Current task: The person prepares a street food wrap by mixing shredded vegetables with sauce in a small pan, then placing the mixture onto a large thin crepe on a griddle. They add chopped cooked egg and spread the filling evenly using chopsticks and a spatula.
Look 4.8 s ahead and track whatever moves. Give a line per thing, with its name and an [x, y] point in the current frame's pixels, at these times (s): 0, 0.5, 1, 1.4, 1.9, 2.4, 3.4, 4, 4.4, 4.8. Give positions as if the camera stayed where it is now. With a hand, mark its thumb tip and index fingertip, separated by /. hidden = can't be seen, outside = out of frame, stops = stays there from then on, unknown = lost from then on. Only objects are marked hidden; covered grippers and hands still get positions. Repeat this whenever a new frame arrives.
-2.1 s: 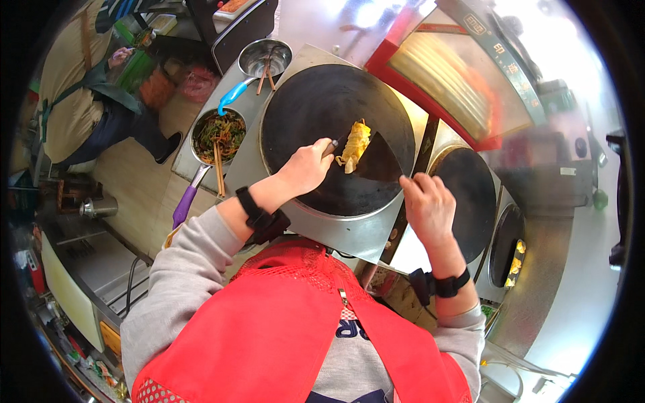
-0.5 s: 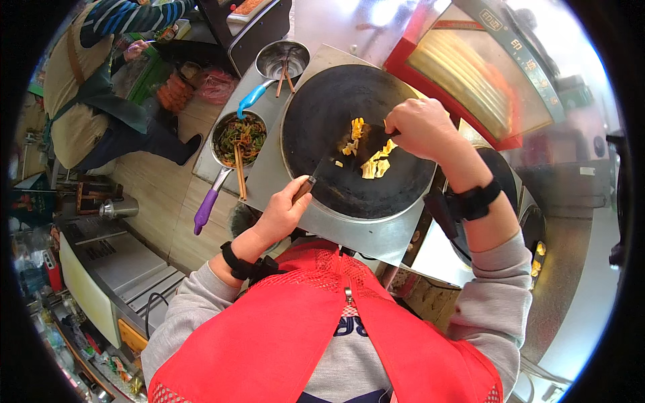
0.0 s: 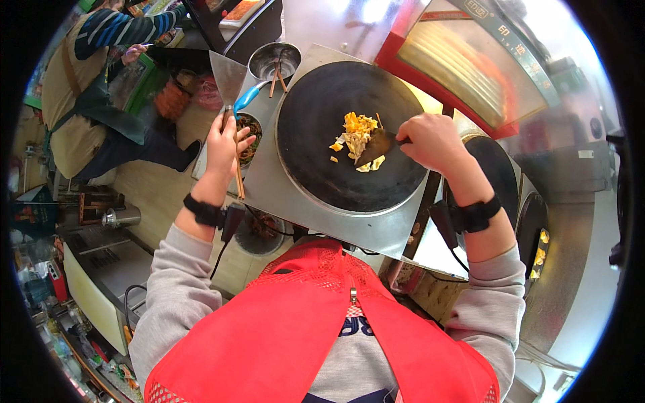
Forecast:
wide metal spatula with wooden handle: [228, 83] [237, 70] [235, 66] [287, 146] [322, 181] [340, 150] [211, 158] [216, 161] [208, 151] [230, 162]
dark metal spatula with wooden handle: [380, 144] [394, 152] [384, 167] [388, 171] [413, 152] [383, 120] [236, 117] [225, 135] [222, 131] [414, 169]
yellow cooked egg: [359, 139] [362, 141] [362, 142] [363, 141] [361, 137] [357, 132] [219, 137] [242, 145] [235, 137] [235, 137]
left hand: [231, 117]/[233, 112] [234, 96]/[239, 94] [231, 107]/[232, 98] [262, 185]/[272, 179] [295, 207]/[305, 208] [324, 161]/[330, 166] [203, 174]/[208, 183] [211, 167]/[212, 177] [206, 165]/[209, 174] [206, 200]/[218, 195]
right hand: [415, 144]/[409, 142] [417, 163]/[418, 162] [408, 183]/[410, 179] [407, 193]/[410, 191] [448, 166]/[447, 155] [413, 110]/[406, 104] [252, 91]/[250, 93] [238, 110]/[238, 110] [239, 111]/[242, 112] [446, 200]/[447, 188]

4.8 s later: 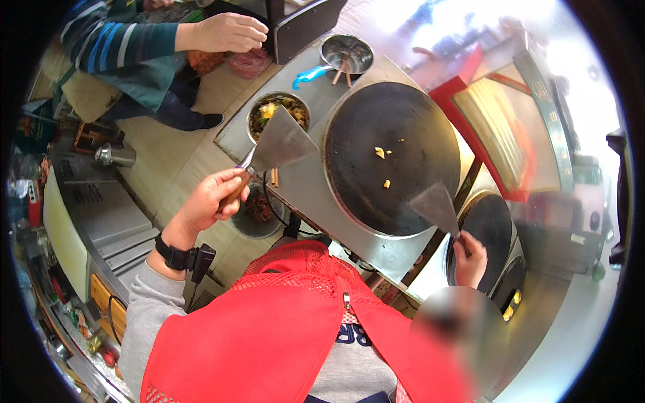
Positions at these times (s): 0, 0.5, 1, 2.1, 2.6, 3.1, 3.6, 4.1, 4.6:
wide metal spatula with wooden handle: [276, 145] [364, 166] [326, 178] [257, 133] [245, 125] [318, 141] [427, 236] [422, 265] [431, 362]
dark metal spatula with wooden handle: [437, 208] [406, 178] [450, 224] [298, 102] [309, 114] [350, 144] [463, 262] [453, 295] [440, 360]
left hand: [238, 177]/[251, 174] [297, 186]/[309, 179] [269, 205]/[281, 201] [248, 151]/[251, 158] [231, 154]/[239, 158] [246, 167]/[259, 158] [347, 241]/[355, 227] [381, 242]/[397, 235] [357, 386]/[381, 396]
right hand: [457, 245]/[461, 234] [403, 207]/[409, 206] [468, 253]/[471, 243] [333, 82]/[332, 83] [373, 124]/[368, 115] [372, 163]/[369, 158] [433, 291]/[441, 287] [408, 294]/[427, 290] [351, 402]/outside

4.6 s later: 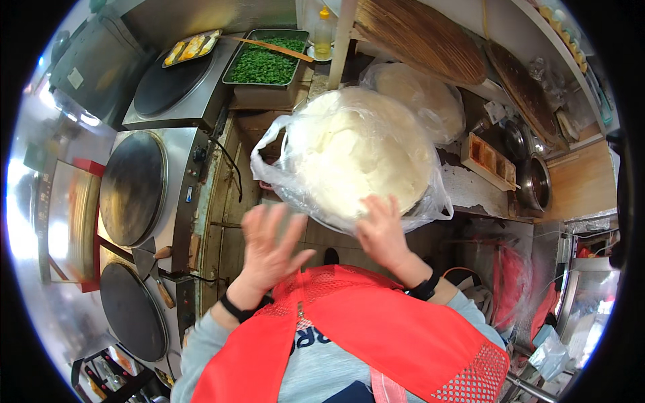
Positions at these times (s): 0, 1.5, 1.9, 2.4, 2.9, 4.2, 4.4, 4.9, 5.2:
clear plastic bag: [348, 166] [360, 158] [355, 167] [351, 168] [355, 176] [351, 164] stops
left hand: [307, 252]/[298, 216] [334, 125]/[325, 97] [325, 98]/[321, 102] [301, 113]/[312, 108] [287, 125]/[290, 117] [317, 254]/[317, 246] [320, 226]/[320, 212] [321, 235]/[332, 224] [310, 216]/[312, 209]
right hand: [358, 227]/[359, 214] [398, 109]/[395, 106] [396, 96]/[388, 107] [400, 100]/[389, 111] [417, 106]/[404, 112] [407, 214]/[410, 196] [392, 219]/[388, 201] [393, 214]/[392, 202] [381, 217]/[380, 201]

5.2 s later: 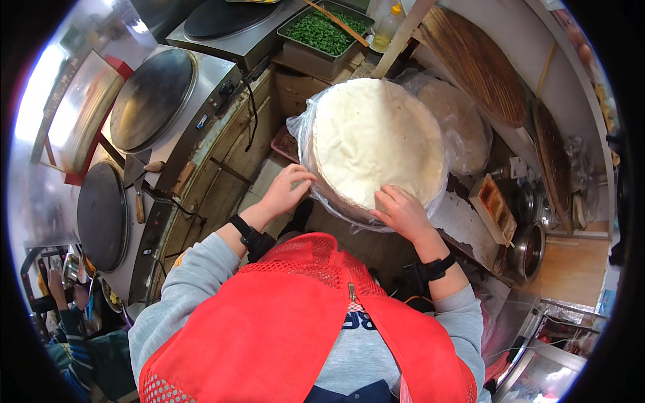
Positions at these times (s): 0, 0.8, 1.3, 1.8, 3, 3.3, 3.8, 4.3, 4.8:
yellow cooked egg: hidden hidden hidden hidden [113, 296] [113, 296] [108, 301] [74, 273] hidden
purple-handled saucepan of vegetables: [111, 295] [111, 295] [111, 295] [111, 295] [111, 295] [111, 295] [108, 303] [75, 272] [71, 224]
pair of wooden chopsticks: hidden hidden hidden hidden [120, 303] [120, 303] [122, 305] [90, 274] [75, 203]
large thin crepe: [378, 144] [369, 132] [371, 130] [372, 135] [92, 116] [88, 220] [95, 223] [85, 229] [85, 229]
left hand: [308, 184]/[313, 179] [292, 183]/[299, 177] [266, 198]/[271, 191] [265, 205]/[270, 198] [129, 302]/[108, 295] [135, 317]/[137, 314] [135, 323]/[132, 316] [103, 297]/[100, 287] [90, 254]/[91, 240]
right hand: [375, 212]/[380, 196] [377, 181]/[385, 185] [381, 172]/[386, 176] [380, 177]/[382, 175] [63, 128]/[62, 128] [107, 235]/[101, 239] [127, 238]/[119, 242] [113, 236]/[95, 236] [72, 201]/[71, 202]

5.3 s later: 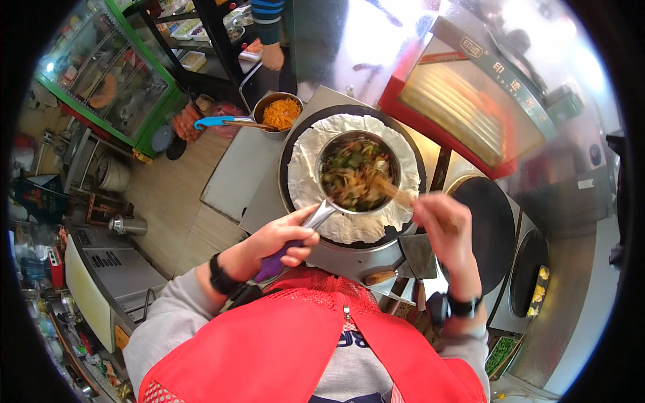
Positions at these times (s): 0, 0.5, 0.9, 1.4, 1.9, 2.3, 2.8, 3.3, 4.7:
pair of wooden chopsticks: [405, 199] [393, 213] [404, 206] [401, 222] [383, 211] [396, 215] [377, 213] [400, 141] [392, 178]
left hand: [320, 232]/[332, 208] [316, 239]/[327, 212] [316, 237]/[330, 210] [319, 238]/[333, 212] [317, 236]/[329, 205] [319, 239]/[329, 210] [317, 238]/[326, 208] [316, 230]/[318, 202] [328, 239]/[341, 206]
right hand: [409, 200]/[406, 200] [399, 207]/[399, 204] [400, 206]/[400, 203] [396, 216]/[393, 212] [389, 222]/[385, 218] [398, 219]/[394, 213] [387, 222]/[382, 216] [411, 123]/[407, 133] [410, 175]/[401, 181]

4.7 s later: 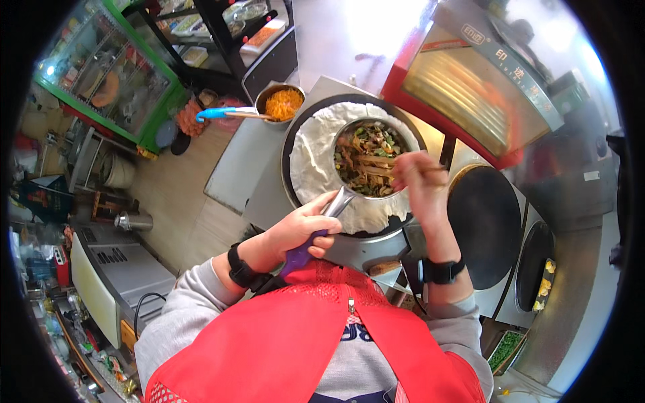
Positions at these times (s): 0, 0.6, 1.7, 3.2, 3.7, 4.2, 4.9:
purple-handled saucepan of vegetables: [371, 158] [368, 156] [360, 152] [362, 144] [373, 155] [350, 153] [355, 157]
pair of wooden chopsticks: [395, 165] [396, 211] [399, 163] [407, 187] [392, 167] [407, 165] [404, 182]
left hand: [330, 228]/[343, 195] [327, 227]/[337, 197] [322, 217]/[333, 189] [338, 218]/[341, 185] [333, 225]/[343, 191] [319, 219]/[324, 187] [336, 228]/[340, 196]
right hand: [413, 162]/[404, 168] [405, 206]/[399, 201] [413, 171]/[409, 169] [429, 183]/[419, 186] [399, 171]/[397, 177] [427, 148]/[424, 158] [414, 171]/[406, 176]

